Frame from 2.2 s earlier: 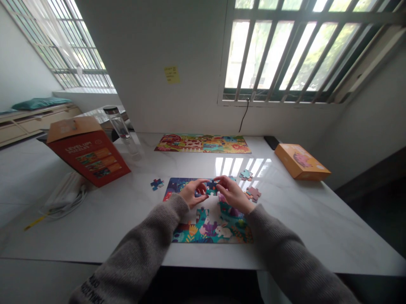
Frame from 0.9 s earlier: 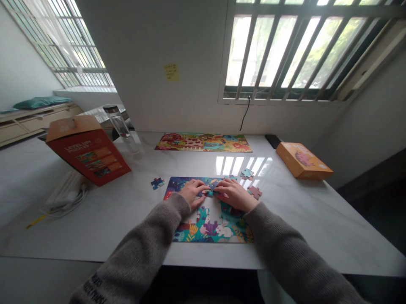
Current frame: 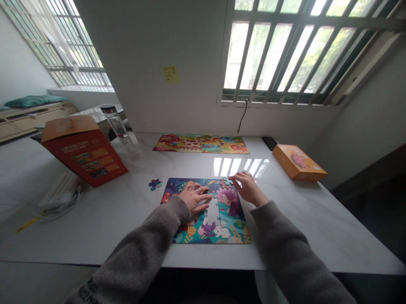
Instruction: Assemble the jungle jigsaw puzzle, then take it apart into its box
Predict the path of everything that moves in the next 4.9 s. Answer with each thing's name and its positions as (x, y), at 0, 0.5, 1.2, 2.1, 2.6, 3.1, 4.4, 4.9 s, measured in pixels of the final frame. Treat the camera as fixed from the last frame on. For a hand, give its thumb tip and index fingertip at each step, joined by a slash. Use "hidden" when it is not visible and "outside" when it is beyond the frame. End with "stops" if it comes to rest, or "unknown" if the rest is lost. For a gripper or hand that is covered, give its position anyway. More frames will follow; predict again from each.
teal green puzzle piece: hidden hidden hidden (244, 174) (223, 177) (212, 186) (214, 198) (209, 218)
left hand: (208, 206)/(213, 197) (207, 204)/(212, 195) (206, 202)/(212, 196) (205, 201)/(211, 194) (204, 189)/(206, 181) (204, 189)/(206, 185) (202, 189)/(204, 186) (199, 220)/(207, 221)
right hand: (235, 180)/(230, 181) (232, 184)/(229, 181) (234, 179)/(228, 173) (246, 177)/(250, 173) (227, 181)/(227, 170) (215, 187)/(218, 190) (219, 207)/(215, 195) (218, 227)/(213, 219)

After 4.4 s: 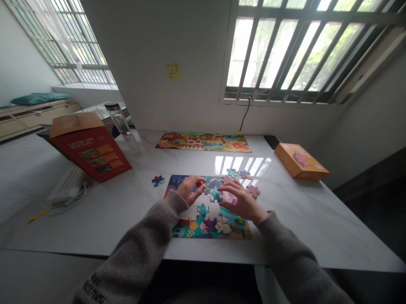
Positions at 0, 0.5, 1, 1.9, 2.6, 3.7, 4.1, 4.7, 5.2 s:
teal green puzzle piece: (216, 194) (211, 213) (211, 213) (215, 211) stops
pinkish-brown puzzle piece: (253, 191) (253, 191) (253, 191) hidden (265, 188) stops
dark blue puzzle piece: (158, 181) (158, 181) (158, 181) (158, 181) (158, 181) (158, 181) (158, 182) (195, 182) (210, 187)
left hand: (204, 186)/(205, 183) (201, 216)/(208, 216) (204, 219)/(211, 217) (206, 223)/(213, 218) (205, 221)/(211, 216) (157, 187)/(156, 175) (158, 187)/(161, 178) (194, 186)/(196, 179) (207, 189)/(211, 180)
right hand: (220, 203)/(217, 191) (219, 223)/(215, 215) (219, 220)/(214, 215) (246, 197)/(240, 189) (264, 190)/(271, 191) (244, 190)/(238, 186) (244, 189)/(238, 184) (237, 184)/(231, 182) (220, 184)/(213, 179)

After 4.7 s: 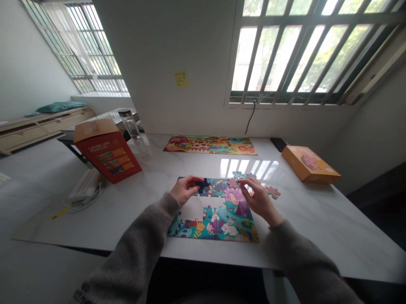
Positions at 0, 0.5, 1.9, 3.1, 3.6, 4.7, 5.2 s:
dark blue puzzle piece: (202, 184) (217, 189) (220, 197) (220, 192) (215, 190) (222, 196) (221, 199)
left hand: (201, 187)/(203, 181) (214, 191)/(217, 182) (217, 199)/(222, 192) (218, 190)/(218, 187) (214, 187)/(212, 185) (212, 185)/(213, 184) (220, 196)/(222, 189)
right hand: (243, 186)/(237, 184) (227, 186)/(220, 181) (232, 193)/(226, 192) (227, 188)/(226, 186) (230, 187)/(227, 186) (226, 191)/(225, 188) (225, 191)/(222, 186)

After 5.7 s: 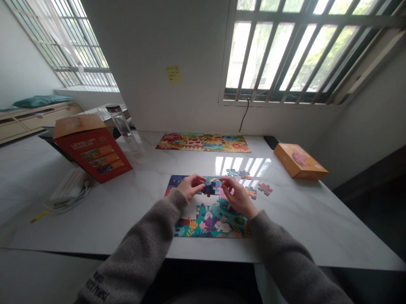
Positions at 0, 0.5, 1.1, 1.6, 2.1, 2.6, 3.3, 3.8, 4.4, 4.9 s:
dark blue puzzle piece: (209, 189) (212, 189) (214, 190) (212, 192) (217, 187) (213, 190) (214, 193) (194, 184) (200, 197) (198, 190)
left hand: (208, 186)/(206, 182) (208, 185)/(207, 182) (208, 190)/(210, 183) (212, 191)/(208, 187) (212, 189)/(209, 183) (216, 196)/(215, 184) (213, 191)/(212, 186) (196, 180)/(190, 181) (201, 194)/(197, 193) (198, 187)/(192, 186)
right hand: (223, 186)/(219, 181) (219, 194)/(216, 182) (220, 196)/(219, 187) (219, 196)/(215, 184) (222, 187)/(219, 184) (217, 188)/(217, 180) (215, 185)/(212, 177) (228, 183)/(223, 182) (225, 189)/(220, 188) (222, 191)/(217, 190)

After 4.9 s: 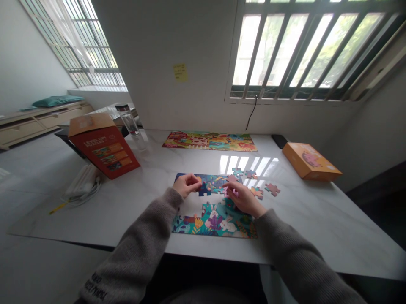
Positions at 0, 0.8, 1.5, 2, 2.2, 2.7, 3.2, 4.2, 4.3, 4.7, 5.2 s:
dark blue puzzle piece: (204, 188) (195, 200) (202, 193) (200, 201) (195, 207) (196, 208) (198, 198) (194, 202) stops
left hand: (204, 185)/(198, 185) (197, 195)/(197, 188) (200, 194)/(198, 187) (197, 198)/(200, 191) (200, 199)/(200, 201) (198, 201)/(198, 202) (198, 192)/(196, 190) (188, 207)/(189, 195) (188, 209)/(190, 197) (189, 207)/(191, 198) (184, 192)/(187, 191)
right hand: (228, 190)/(223, 189) (226, 191)/(221, 190) (205, 197)/(209, 198) (214, 191)/(210, 189) (213, 195)/(208, 194) (214, 195)/(209, 194) (210, 201)/(203, 193) (216, 195)/(209, 192) (216, 195)/(209, 192) (225, 187)/(219, 185) (231, 183)/(235, 180)

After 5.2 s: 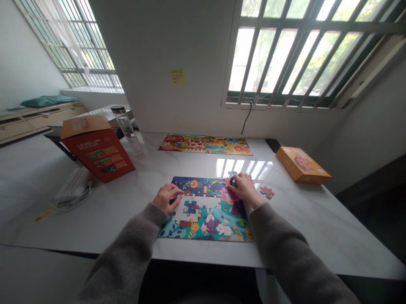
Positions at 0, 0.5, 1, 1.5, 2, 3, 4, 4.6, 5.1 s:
reddish-brown puzzle piece: (228, 182) (227, 181) (236, 180) (236, 196) (236, 196) hidden hidden hidden hidden
teal patterned puzzle piece: (233, 174) (233, 174) (233, 174) (233, 174) (233, 174) (221, 200) (217, 203) (218, 196) (217, 190)
dark blue puzzle piece: (191, 206) (191, 206) (191, 207) (175, 191) (175, 184) (172, 182) hidden hidden hidden
left hand: (180, 196)/(183, 195) (180, 198)/(182, 194) (184, 211)/(185, 202) (180, 196)/(180, 188) (181, 187)/(181, 180) (178, 182)/(181, 180) (211, 203)/(211, 195) (213, 199)/(216, 194) (214, 190)/(213, 185)
right hand: (227, 186)/(231, 183) (229, 181)/(228, 176) (239, 179)/(236, 177) (255, 179)/(251, 177) (249, 179)/(245, 174) (224, 193)/(225, 193) (223, 200)/(223, 195) (220, 200)/(224, 199) (222, 190)/(220, 186)

